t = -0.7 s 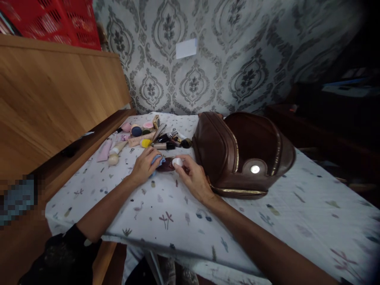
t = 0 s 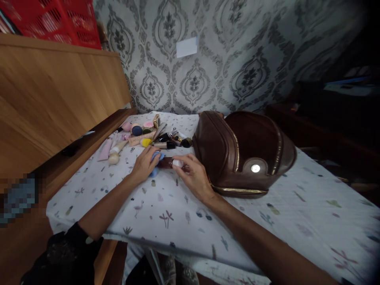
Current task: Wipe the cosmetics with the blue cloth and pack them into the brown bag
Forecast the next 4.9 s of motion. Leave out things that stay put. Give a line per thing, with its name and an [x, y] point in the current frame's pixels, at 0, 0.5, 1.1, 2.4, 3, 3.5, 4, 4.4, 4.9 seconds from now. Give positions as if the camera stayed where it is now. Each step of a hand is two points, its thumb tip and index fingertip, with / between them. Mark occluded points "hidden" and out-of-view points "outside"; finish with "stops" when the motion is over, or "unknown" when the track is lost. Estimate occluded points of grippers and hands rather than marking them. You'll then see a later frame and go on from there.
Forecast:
blue cloth: [156, 162] [166, 159] [153, 172] [156, 171] [161, 170] [166, 166] [166, 159] [164, 157] [163, 157]
dark red bottle with white cap: [169, 163] [174, 166] [168, 164] [168, 173] [177, 169] [185, 164] [172, 169] [170, 171] [168, 170]
left hand: [159, 154]/[161, 153] [167, 162]/[170, 155] [164, 157]/[161, 166] [164, 153]/[165, 160] [162, 156]/[162, 146] [171, 164]/[170, 151] [163, 154]/[166, 153] [164, 155]/[164, 160] [163, 152]/[163, 159]
right hand: [175, 166]/[171, 160] [176, 161]/[179, 165] [177, 162]/[177, 149] [165, 183]/[166, 155] [171, 166]/[171, 161] [175, 161]/[177, 157] [168, 176]/[170, 168] [167, 179]/[170, 162] [169, 179]/[167, 165]

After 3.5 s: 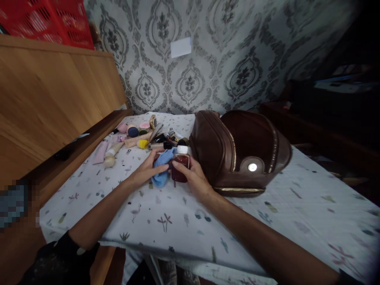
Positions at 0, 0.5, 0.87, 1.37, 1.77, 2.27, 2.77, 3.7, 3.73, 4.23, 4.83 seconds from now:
blue cloth: [162, 168] [162, 161] [160, 159] [160, 158] [159, 157] [159, 157] [155, 160] [157, 161] [157, 162] [156, 161] [159, 168]
dark red bottle with white cap: [181, 165] [168, 171] [166, 173] [165, 171] [165, 172] [162, 174] [162, 172] [168, 169] [168, 171] [172, 167] [178, 155]
left hand: [167, 165]/[167, 153] [159, 156]/[162, 155] [160, 156]/[160, 161] [159, 154]/[159, 161] [157, 152]/[156, 160] [156, 151]/[155, 161] [155, 150]/[160, 155] [160, 157]/[160, 151] [161, 157]/[161, 152] [160, 152]/[159, 151] [166, 146]/[166, 147]
right hand: [171, 162]/[174, 158] [165, 178]/[166, 170] [164, 181]/[167, 164] [166, 181]/[164, 167] [163, 181]/[163, 169] [164, 172]/[160, 168] [164, 172]/[161, 167] [163, 174]/[165, 165] [163, 176]/[165, 165] [163, 177]/[167, 158] [174, 154]/[173, 142]

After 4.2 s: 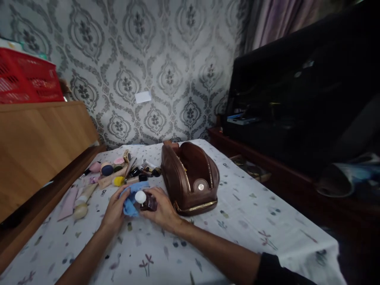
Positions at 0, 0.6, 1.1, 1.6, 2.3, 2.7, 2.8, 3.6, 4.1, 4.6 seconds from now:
blue cloth: [131, 199] [134, 206] [146, 179] [156, 155] [161, 162] [154, 181] [153, 184] [156, 189] stops
dark red bottle with white cap: [146, 201] [151, 195] [162, 168] [172, 145] [185, 150] [184, 150] [184, 151] [183, 151] hidden hidden
left hand: [133, 190]/[133, 188] [138, 184]/[138, 184] [147, 163]/[145, 163] [161, 142]/[157, 148] [164, 156]/[160, 155] [157, 174]/[153, 173] [157, 177]/[153, 177] [160, 182]/[156, 181] [161, 185]/[158, 184] [162, 185]/[159, 184]
right hand: [139, 214]/[141, 194] [141, 194]/[140, 183] [158, 164]/[159, 157] [171, 138]/[175, 137] [182, 147]/[180, 146] [180, 154]/[177, 151] [180, 154]/[177, 151] [181, 155]/[180, 151] [176, 155]/[178, 151] [181, 154]/[179, 149]

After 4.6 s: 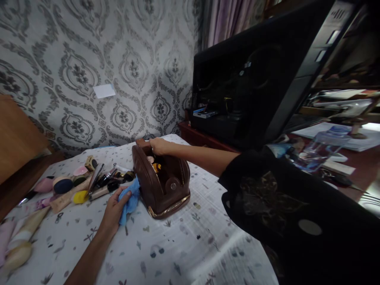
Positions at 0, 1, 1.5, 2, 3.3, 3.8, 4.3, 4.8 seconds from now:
blue cloth: [130, 199] [131, 200] [131, 200] [130, 200] [130, 200] [130, 200] [95, 187] [82, 192]
left hand: [133, 191]/[131, 189] [134, 192]/[132, 190] [134, 192]/[133, 190] [135, 192]/[133, 191] [134, 193]/[133, 191] [133, 191]/[130, 190] [91, 184]/[89, 185] [77, 187]/[77, 187]

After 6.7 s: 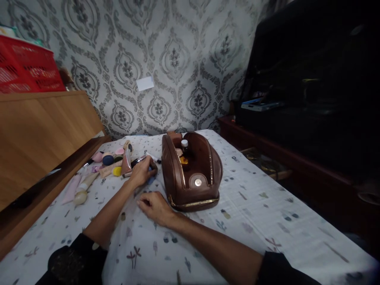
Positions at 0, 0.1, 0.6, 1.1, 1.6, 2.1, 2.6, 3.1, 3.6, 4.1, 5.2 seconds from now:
blue cloth: [148, 180] [147, 179] [142, 177] [137, 178] [138, 179] [135, 182] [137, 181] [137, 183] [129, 189] [133, 186] [135, 186]
shiny silver cosmetic tube: hidden hidden [144, 166] [144, 166] [144, 166] [144, 166] [144, 166] [144, 166] [144, 166] [144, 166] [137, 172]
left hand: [154, 170]/[153, 163] [154, 172]/[154, 166] [141, 168]/[142, 166] [133, 169]/[135, 170] [133, 170]/[137, 168] [130, 170]/[132, 172] [134, 169]/[137, 165] [133, 174]/[139, 164] [130, 177]/[136, 169] [129, 174]/[134, 172] [130, 174]/[139, 167]

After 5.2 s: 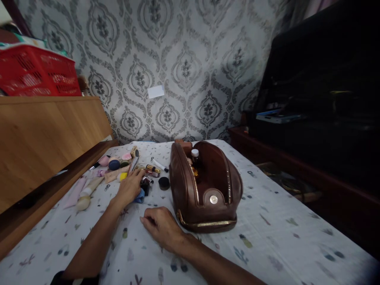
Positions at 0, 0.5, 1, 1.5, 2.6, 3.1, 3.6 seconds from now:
blue cloth: [140, 196] [139, 196] [136, 197] [137, 197] [123, 203] [128, 211] [140, 212]
black square cosmetic case: [145, 190] [145, 190] [145, 190] [145, 190] [145, 190] [142, 194] [153, 197]
left hand: [135, 181]/[145, 174] [136, 180]/[145, 174] [134, 182]/[145, 177] [137, 182]/[147, 178] [136, 184]/[141, 180] [141, 199]/[148, 190] [158, 191]/[152, 190]
right hand: [142, 220]/[148, 229] [141, 221]/[147, 230] [141, 221]/[148, 230] [141, 220]/[146, 230] [142, 220]/[150, 229] [143, 219]/[150, 227] [144, 208]/[147, 191]

